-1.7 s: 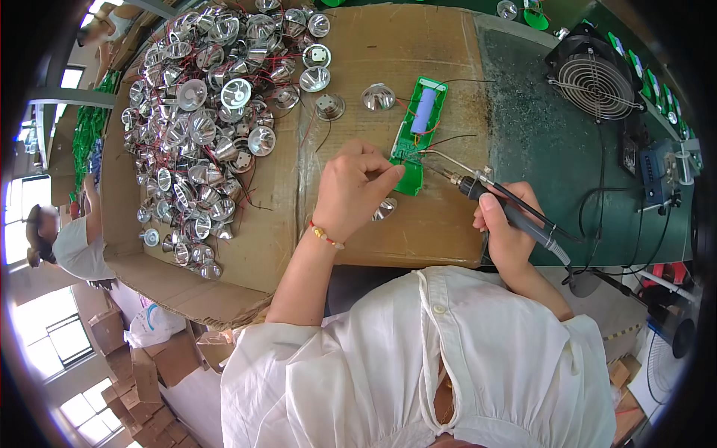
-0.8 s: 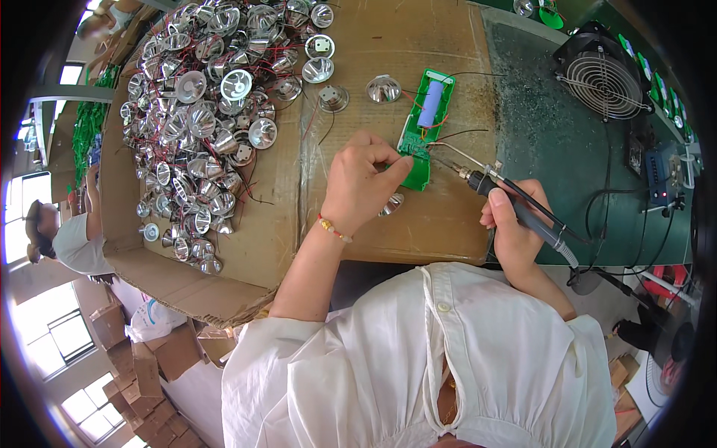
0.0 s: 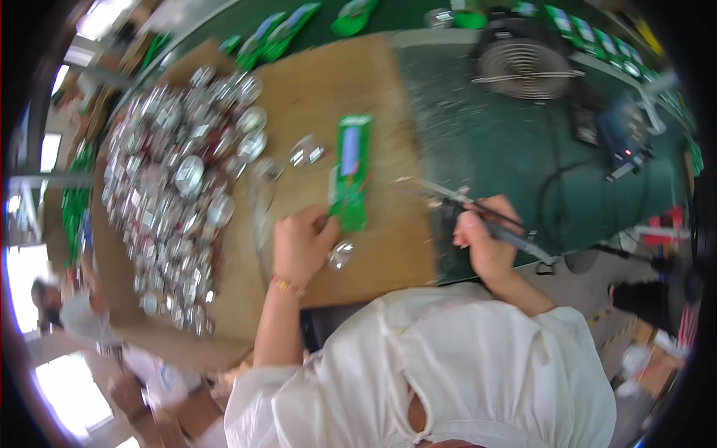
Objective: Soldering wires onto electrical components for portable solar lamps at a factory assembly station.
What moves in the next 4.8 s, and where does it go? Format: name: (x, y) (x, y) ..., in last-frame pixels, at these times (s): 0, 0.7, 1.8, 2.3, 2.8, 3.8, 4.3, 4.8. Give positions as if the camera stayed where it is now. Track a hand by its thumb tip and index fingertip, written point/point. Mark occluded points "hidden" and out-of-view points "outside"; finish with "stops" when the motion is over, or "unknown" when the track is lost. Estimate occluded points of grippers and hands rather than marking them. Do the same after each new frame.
soldering iron: (487, 224) (492, 209) (510, 205) (492, 222) (450, 209) (470, 211) (485, 212) (471, 215)
green lamp housing with battery: (352, 171) (429, 8) stops
green lamp housing with battery: hidden outside (362, 156) stops
silver reflector with wires: (341, 254) (414, 24) stops
silver reflector with wires: (306, 151) (306, 151) (306, 151) (324, 192) hidden hidden (330, 212) (342, 221)
left hand: (327, 219)/(325, 218) (382, 4)/(366, 12) (275, 208)/(257, 183) (322, 170)/(325, 174) (353, 183)/(346, 188) (354, 180)/(348, 188) (312, 211)/(312, 197) (360, 193)/(355, 191)
right hand: (464, 213)/(469, 208) (471, 196)/(477, 193) (493, 190)/(498, 190) (465, 213)/(474, 208) (422, 197)/(433, 196) (447, 198)/(456, 195) (465, 197)/(468, 197) (450, 202)/(458, 198)

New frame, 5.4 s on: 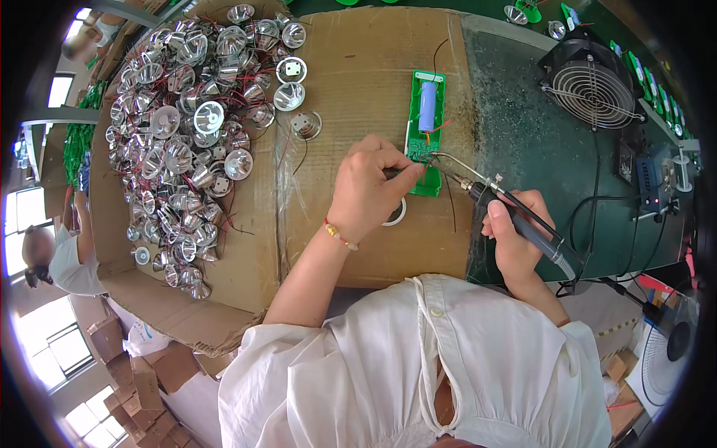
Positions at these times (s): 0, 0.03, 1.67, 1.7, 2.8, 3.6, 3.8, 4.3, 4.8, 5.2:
soldering iron: (513, 218) (513, 218) (541, 221) (536, 218) (536, 209) (526, 207) (527, 206) (535, 217) (510, 239) (503, 255)
green lamp housing with battery: hidden hidden outside outside (420, 177) stops
silver reflector with wires: (393, 211) (393, 211) (492, 9) stops
silver reflector with wires: (305, 124) (305, 124) hidden hidden hidden (331, 158) (356, 169) (346, 217) hidden hidden
left hand: (414, 168)/(407, 166) (414, 168)/(408, 166) outside outside (345, 174)/(339, 164) (338, 117)/(333, 122) (365, 121)/(357, 128) (349, 182)/(346, 187) (396, 185)/(390, 186) (392, 215)/(385, 212)
right hand: (493, 202)/(502, 201) (493, 201)/(502, 201) (521, 203)/(528, 204) (517, 202)/(524, 203) (522, 188)/(522, 190) (514, 186)/(516, 190) (514, 186)/(515, 190) (518, 196)/(518, 197) (488, 226)/(498, 220) (478, 246)/(491, 241)

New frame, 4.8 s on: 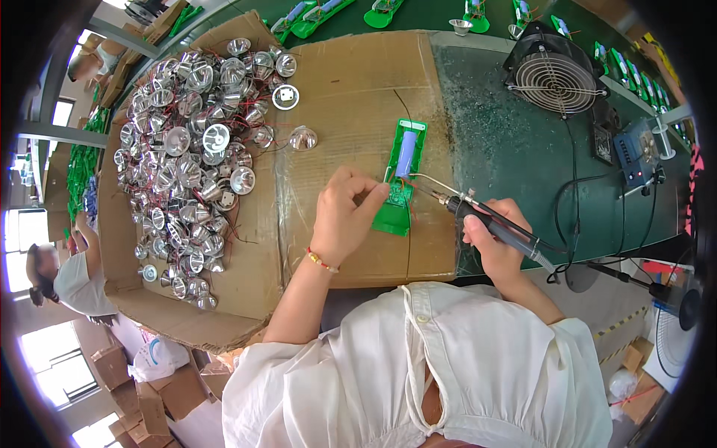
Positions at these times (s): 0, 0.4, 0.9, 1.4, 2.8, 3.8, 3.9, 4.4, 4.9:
soldering iron: (493, 226) (488, 243) (485, 244) (498, 247) (488, 248) (494, 240) (495, 239) (529, 215) (512, 211)
green lamp housing with battery: (400, 176) (400, 176) (400, 176) (400, 176) (400, 176) (400, 176) (400, 176) (433, 117) (477, 15)
green lamp housing with battery: (383, 11) (383, 11) (383, 11) (383, 11) (383, 11) (383, 11) (383, 11) (383, 11) (416, 6)
silver reflector with wires: hidden hidden hidden hidden (376, 245) (385, 249) (384, 250) (411, 183) (464, 45)
left hand: (384, 189)/(379, 191) (382, 217)/(376, 215) (388, 218)/(381, 216) (390, 216)/(383, 217) (376, 216)/(369, 219) (386, 216)/(377, 222) (386, 216)/(378, 221) (402, 151)/(398, 156) (396, 11)/(386, 10)
right hand: (470, 216)/(479, 211) (464, 237)/(475, 231) (464, 238)/(475, 234) (479, 241)/(491, 233) (468, 240)/(479, 233) (475, 228)/(484, 224) (478, 229)/(486, 224) (513, 204)/(520, 203) (495, 196)/(499, 195)

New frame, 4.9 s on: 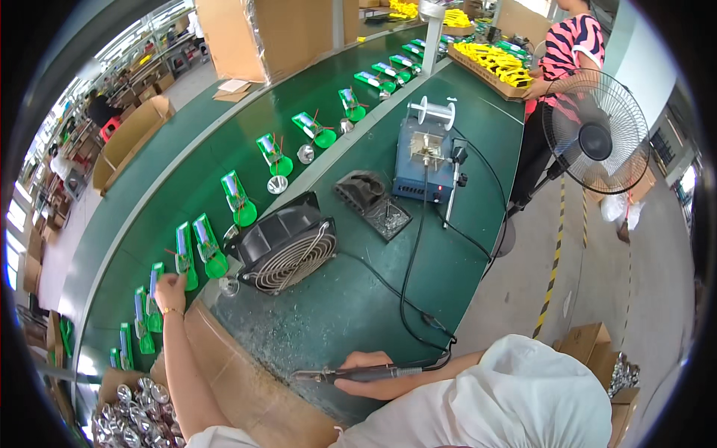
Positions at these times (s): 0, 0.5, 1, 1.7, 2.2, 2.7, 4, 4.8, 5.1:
soldering iron: (364, 373) (363, 369) (364, 362) (373, 355) (377, 359) (326, 388) (343, 394) (350, 394) (342, 394)
green lamp housing with battery: (185, 255) (228, 372) (266, 399) stops
silver reflector with wires: (213, 438) (213, 438) (246, 437) (230, 427) hidden hidden hidden hidden hidden
left hand: (179, 270)/(174, 273) (221, 393)/(222, 399) (251, 438)/(235, 435) (252, 418)/(246, 410) (267, 423)/(265, 421) (256, 403)/(258, 406) (276, 418)/(279, 421) (272, 418)/(273, 419) (268, 417)/(270, 422)
right hand: (341, 381)/(344, 373) (337, 378)/(343, 370) (340, 369)/(346, 361) (347, 362)/(354, 354) (352, 364)/(358, 355) (306, 395)/(310, 384) (323, 401)/(330, 391) (330, 401)/(335, 390) (323, 399)/(327, 391)

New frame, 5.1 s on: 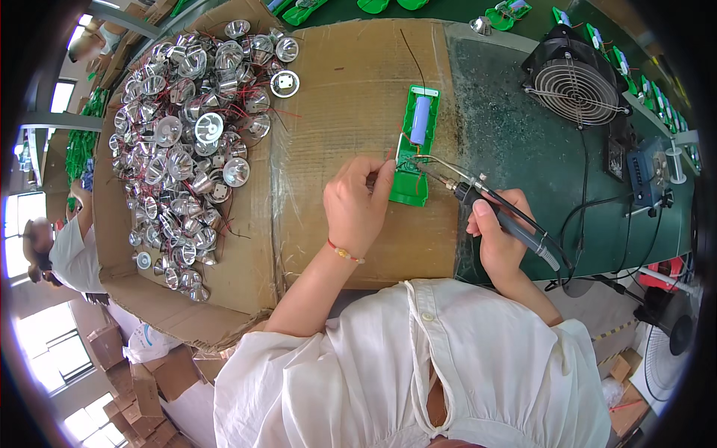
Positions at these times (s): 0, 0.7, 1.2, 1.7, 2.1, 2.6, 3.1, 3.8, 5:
soldering iron: (499, 215) (511, 221) (501, 224) (503, 222) (509, 225) (526, 221) (545, 214) (531, 217) (539, 201)
green lamp housing with battery: (416, 146) (416, 146) (416, 146) (416, 146) (416, 146) (412, 144) (458, 85) (536, 7) (536, 7)
green lamp housing with battery: outside outside outside outside outside outside outside (424, 5) (428, 145)
green lamp housing with battery: outside outside outside outside outside outside outside outside (348, 86)
silver reflector with wires: hidden hidden hidden hidden hidden hidden (445, 142) (518, 13) (518, 13)
left hand: (390, 164)/(382, 170) (390, 164)/(379, 175) (403, 182)/(397, 181) (403, 179)/(397, 181) (403, 181)/(397, 184) (399, 179)/(394, 180) (421, 119)/(413, 128) (394, 18)/(389, 16) (277, 104)/(278, 103)
right hand: (479, 201)/(486, 199) (490, 207)/(501, 202) (480, 210)/(489, 209) (480, 209)/(489, 206) (488, 212)/(497, 207) (511, 204)/(518, 203) (531, 194)/(533, 196) (509, 199)/(517, 200) (527, 180)/(528, 184)

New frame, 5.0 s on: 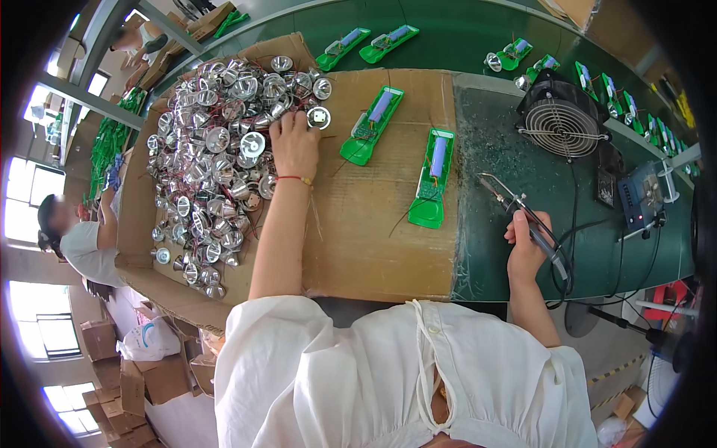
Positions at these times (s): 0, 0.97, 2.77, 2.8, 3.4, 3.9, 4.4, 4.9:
soldering iron: (531, 227) (505, 249) (500, 241) (500, 241) (509, 241) (519, 240) (522, 231) (522, 227)
green lamp housing with battery: (432, 177) (432, 177) (432, 177) (432, 177) (432, 177) (433, 176) (470, 68) (479, 51)
silver reflector with wires: hidden hidden hidden hidden hidden hidden (459, 106) (462, 76)
left hand: (311, 134)/(312, 133) (411, 200)/(406, 202) (419, 200)/(412, 205) (419, 200)/(412, 206) (419, 200)/(412, 207) (415, 203)/(407, 205) (456, 81)/(445, 87) (387, 138)/(376, 102)
right hand: (519, 209)/(521, 213) (486, 237)/(497, 234) (482, 229)/(490, 227) (482, 229)/(490, 226) (493, 227)/(498, 228) (504, 223)/(510, 227) (503, 211)/(508, 217) (502, 205)/(507, 211)

